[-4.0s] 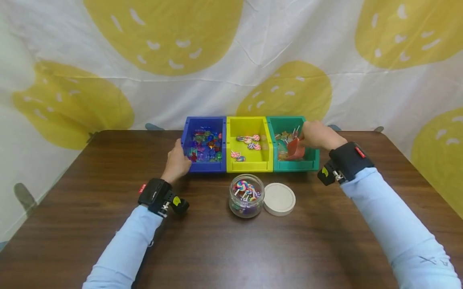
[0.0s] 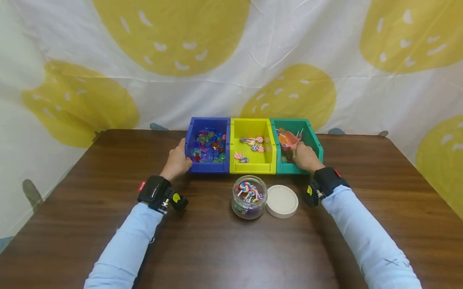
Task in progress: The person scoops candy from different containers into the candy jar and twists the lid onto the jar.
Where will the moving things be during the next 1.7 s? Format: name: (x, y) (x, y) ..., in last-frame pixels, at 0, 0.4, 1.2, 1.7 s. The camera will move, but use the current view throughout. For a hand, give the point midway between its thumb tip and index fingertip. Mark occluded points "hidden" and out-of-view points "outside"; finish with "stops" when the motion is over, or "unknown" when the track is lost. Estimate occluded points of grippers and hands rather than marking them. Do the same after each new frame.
pink plastic scoop: (289, 140) (290, 138) (298, 137) hidden
left hand: (189, 149) (188, 148) (192, 137) unknown
right hand: (286, 148) (287, 145) (297, 147) unknown

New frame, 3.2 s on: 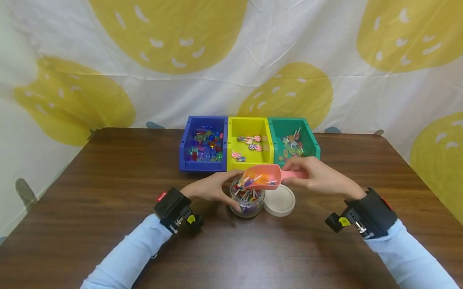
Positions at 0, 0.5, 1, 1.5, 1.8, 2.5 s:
scoopful of flat colorful lollipops: (258, 180) (259, 184) (258, 187) (246, 190) stops

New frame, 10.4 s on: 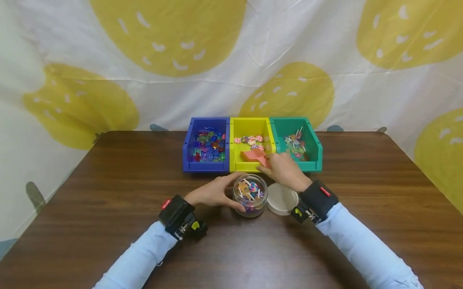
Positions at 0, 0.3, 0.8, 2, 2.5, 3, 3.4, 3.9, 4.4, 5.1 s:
white round jar lid: (282, 200) (282, 200) (281, 199) (255, 191) stops
right hand: (257, 165) (267, 161) (268, 196) (244, 189) (243, 191) (241, 193) (243, 189) (251, 188) stops

